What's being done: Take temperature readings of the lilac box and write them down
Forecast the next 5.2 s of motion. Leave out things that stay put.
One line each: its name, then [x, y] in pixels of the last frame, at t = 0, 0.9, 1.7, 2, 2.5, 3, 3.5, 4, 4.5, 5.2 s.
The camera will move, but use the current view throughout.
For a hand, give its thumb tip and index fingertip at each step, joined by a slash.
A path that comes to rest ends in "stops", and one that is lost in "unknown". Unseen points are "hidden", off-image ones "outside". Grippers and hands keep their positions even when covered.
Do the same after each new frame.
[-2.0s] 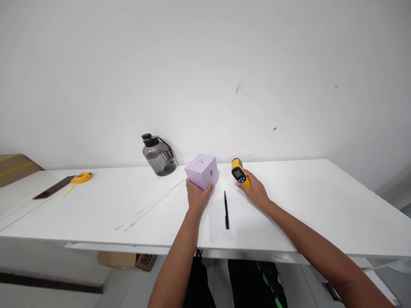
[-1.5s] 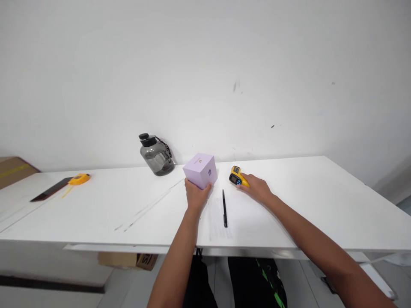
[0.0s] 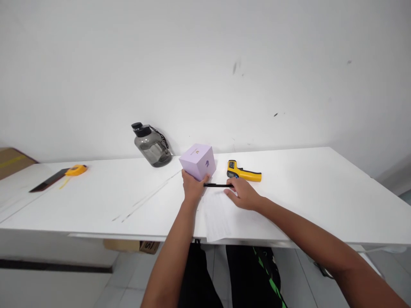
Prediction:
black pen: [220, 186] [244, 183] [240, 184] [240, 183] [239, 184] [240, 183] [240, 184] [240, 184] [242, 183] [246, 191]
right hand: [222, 189]/[226, 191] [223, 180]/[231, 188] [223, 186]/[232, 193] [222, 185]/[232, 192] [223, 186]/[234, 192] [224, 185]/[232, 192] [224, 184]/[233, 192] [224, 186]/[235, 191] [222, 182]/[229, 189] [225, 181]/[226, 185]

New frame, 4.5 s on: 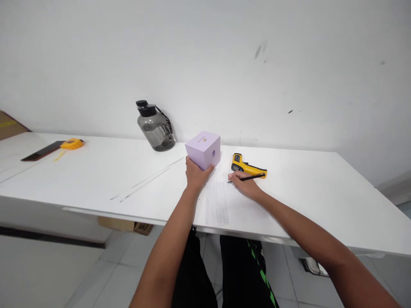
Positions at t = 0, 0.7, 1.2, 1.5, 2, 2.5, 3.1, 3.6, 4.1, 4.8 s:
lilac box: [203, 151] [203, 150] [203, 151] [203, 151] [203, 151] [203, 150] [203, 150] [208, 154] [212, 155] [216, 156]
yellow infrared thermometer: [245, 168] [245, 168] [245, 168] [245, 168] [245, 168] [242, 165] [243, 158] [241, 165] [237, 169] [236, 169]
black pen: [247, 178] [251, 185] [226, 191] [218, 194] stops
left hand: [212, 166]/[190, 154] [212, 166]/[190, 154] [212, 166]/[190, 154] [213, 166]/[191, 154] [212, 166]/[190, 155] [213, 166]/[191, 154] [212, 166]/[191, 155] [214, 165]/[195, 154] [218, 168]/[202, 156] [220, 169]/[204, 156]
right hand: [227, 174]/[232, 183] [230, 174]/[230, 178] [232, 179]/[227, 174] [229, 183]/[221, 175] [231, 180]/[223, 172] [241, 171]/[236, 164] [239, 164]/[242, 161] [229, 177]/[236, 167] [226, 181]/[229, 175] [224, 180]/[230, 178]

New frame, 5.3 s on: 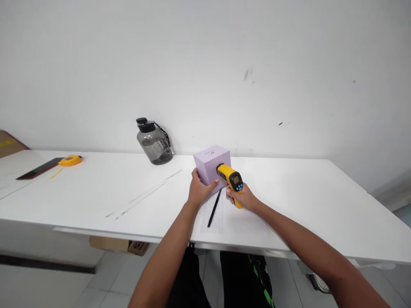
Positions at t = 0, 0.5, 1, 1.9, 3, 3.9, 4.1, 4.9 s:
lilac box: [213, 166] [213, 166] [213, 166] [211, 165] [195, 159] [194, 161] [195, 162] [191, 158]
left hand: [217, 180]/[199, 167] [218, 180]/[199, 167] [218, 180]/[199, 167] [217, 179]/[197, 166] [207, 172]/[179, 165] [205, 170]/[180, 165] [205, 170]/[180, 165] [204, 171]/[175, 164]
right hand: [222, 192]/[228, 189] [224, 193]/[227, 188] [223, 193]/[227, 189] [222, 193]/[227, 190] [226, 186]/[234, 182] stops

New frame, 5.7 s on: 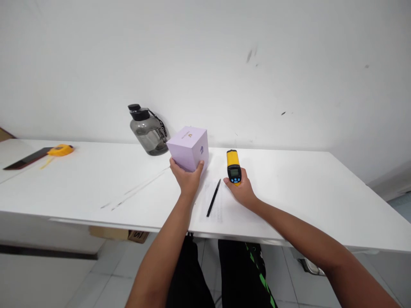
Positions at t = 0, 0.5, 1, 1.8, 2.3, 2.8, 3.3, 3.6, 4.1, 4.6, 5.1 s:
lilac box: [188, 149] [188, 148] [189, 148] [194, 150] stops
yellow infrared thermometer: [234, 168] [234, 167] [234, 168] [234, 167] [233, 168] [234, 168] [233, 168] [234, 167] [241, 166] [247, 160] [243, 165]
left hand: [202, 162]/[172, 155] [202, 162]/[171, 155] [203, 162]/[173, 155] [206, 164]/[179, 155] [206, 165]/[179, 155] [205, 166]/[180, 156] stops
right hand: [224, 178]/[232, 173] [224, 177]/[233, 173] [224, 178]/[233, 173] [224, 178]/[232, 173] [224, 178]/[232, 173] [224, 178]/[232, 173] [224, 178]/[233, 173] [224, 178]/[233, 173] [229, 174]/[237, 169] [244, 169]/[249, 160] [242, 171]/[240, 163]

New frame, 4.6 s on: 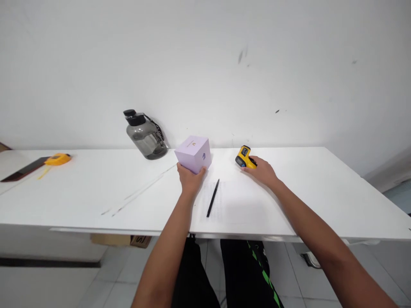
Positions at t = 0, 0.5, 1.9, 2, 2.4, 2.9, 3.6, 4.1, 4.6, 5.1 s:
black pen: [213, 198] [213, 198] [238, 179] [237, 179] [237, 178] [237, 177] [237, 178] [237, 177] stops
right hand: [241, 168]/[247, 159] [240, 170]/[237, 162] [221, 176]/[229, 185] [221, 178]/[230, 186] [223, 179]/[229, 187] [223, 178]/[230, 186] [223, 178]/[230, 186] [224, 178]/[232, 185] [223, 177]/[234, 184] [223, 172]/[229, 182]

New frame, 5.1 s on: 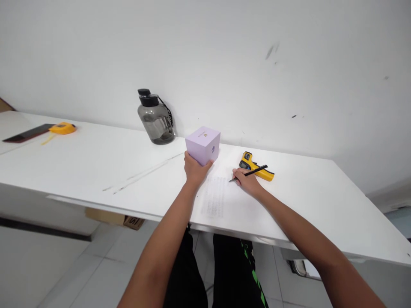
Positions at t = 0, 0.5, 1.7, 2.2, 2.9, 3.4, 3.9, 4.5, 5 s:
lilac box: [203, 145] [202, 146] [202, 146] [205, 149] [210, 151] stops
yellow infrared thermometer: [253, 167] [253, 167] [250, 161] [232, 157] [232, 164] [232, 164] [232, 164] [232, 164] [251, 158]
black pen: [249, 173] [240, 188] [218, 178] stops
left hand: [211, 161]/[189, 150] [210, 161]/[188, 149] [211, 160]/[188, 149] [208, 155]/[194, 150] [214, 160]/[200, 150] stops
right hand: [231, 169]/[234, 179] [234, 175]/[229, 173] [248, 166]/[255, 164] [226, 170]/[229, 167] [225, 178]/[227, 174] [225, 177]/[226, 173] [225, 177]/[225, 171] [225, 177]/[226, 172] [240, 165]/[243, 160]

